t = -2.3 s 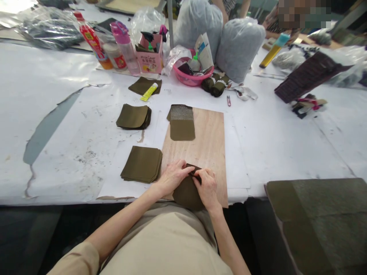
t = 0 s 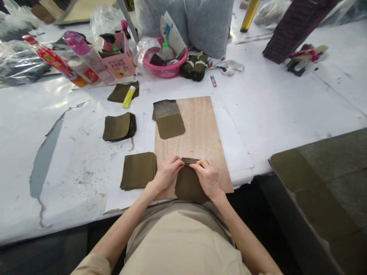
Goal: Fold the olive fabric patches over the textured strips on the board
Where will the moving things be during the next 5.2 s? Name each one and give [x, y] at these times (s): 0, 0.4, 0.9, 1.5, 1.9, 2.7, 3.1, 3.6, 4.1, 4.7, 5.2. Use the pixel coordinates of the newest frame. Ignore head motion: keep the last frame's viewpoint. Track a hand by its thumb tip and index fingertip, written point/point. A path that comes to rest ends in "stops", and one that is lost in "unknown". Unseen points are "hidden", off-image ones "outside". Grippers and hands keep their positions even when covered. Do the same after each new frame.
left hand: [182, 165]/[184, 167] [181, 168]/[185, 167] [181, 169]/[186, 167] [182, 170]/[186, 168] [180, 172]/[185, 168] [182, 175]/[186, 169] [182, 175]/[188, 167] [176, 171]/[179, 166] [179, 173]/[183, 167] [179, 173]/[182, 169] [181, 169]/[184, 165]

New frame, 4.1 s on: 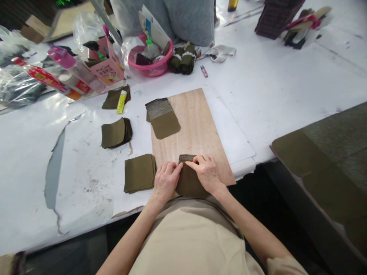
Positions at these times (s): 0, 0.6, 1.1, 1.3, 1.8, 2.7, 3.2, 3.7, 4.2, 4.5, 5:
left hand: [179, 171]/[183, 165] [178, 171]/[182, 166] [180, 167]/[183, 163] [180, 165]/[183, 163] [178, 165]/[183, 163] [184, 171]/[188, 162] [183, 171]/[187, 162] [183, 172]/[189, 163] [184, 173]/[191, 163] [185, 173]/[193, 162] [187, 173]/[197, 163]
right hand: [192, 166]/[187, 163] [192, 166]/[187, 163] [192, 166]/[186, 162] [193, 165]/[187, 162] [193, 165]/[187, 163] [193, 165]/[190, 165] [200, 163]/[198, 159] [201, 166]/[196, 165] [202, 167]/[197, 165] [204, 166]/[199, 164] [206, 167]/[200, 165]

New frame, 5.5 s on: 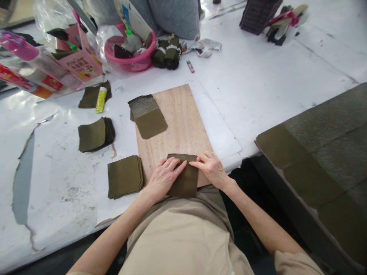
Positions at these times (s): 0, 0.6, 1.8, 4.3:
left hand: [177, 172]/[186, 162] [178, 172]/[188, 162] [182, 172]/[193, 163] [179, 166]/[178, 168]

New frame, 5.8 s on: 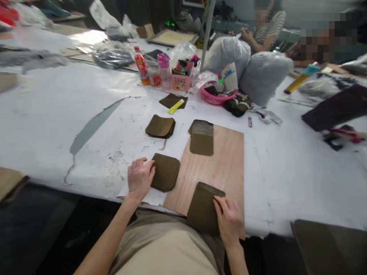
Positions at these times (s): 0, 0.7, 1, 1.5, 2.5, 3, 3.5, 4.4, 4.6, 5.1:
left hand: [153, 167]/[154, 162] [200, 199]/[202, 197] [201, 198]/[202, 197] [201, 194]/[202, 192] [204, 196]/[203, 197] [203, 194]/[199, 193] [203, 194]/[199, 192] [201, 192]/[200, 193] [200, 192]/[201, 193] [197, 191]/[201, 193]
right hand: [217, 203]/[216, 199] [210, 206]/[210, 208] [209, 198]/[209, 197] [210, 199]/[210, 196] [210, 201]/[206, 199] [222, 207]/[224, 210] [210, 200]/[208, 197] stops

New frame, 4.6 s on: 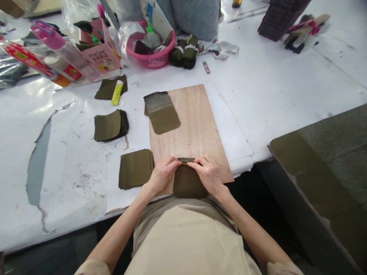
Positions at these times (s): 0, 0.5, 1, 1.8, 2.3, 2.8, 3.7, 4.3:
left hand: [178, 166]/[181, 165] [176, 166]/[182, 165] [176, 167]/[182, 165] [177, 169]/[183, 166] [174, 170]/[179, 165] [180, 173]/[184, 167] stops

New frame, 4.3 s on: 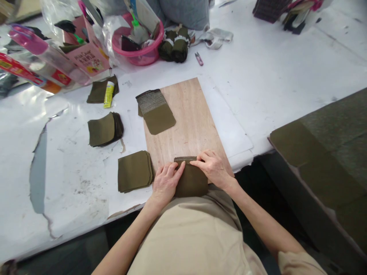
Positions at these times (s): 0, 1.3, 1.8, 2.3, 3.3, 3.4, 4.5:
left hand: [176, 174]/[183, 163] [182, 173]/[192, 163] [182, 172]/[193, 162] [185, 172]/[195, 162] [189, 172]/[201, 163] [189, 172]/[202, 162] [184, 173]/[193, 163]
right hand: [196, 164]/[191, 163] [202, 164]/[197, 163] [203, 164]/[199, 162] [205, 164]/[200, 163] [211, 165]/[204, 162] stops

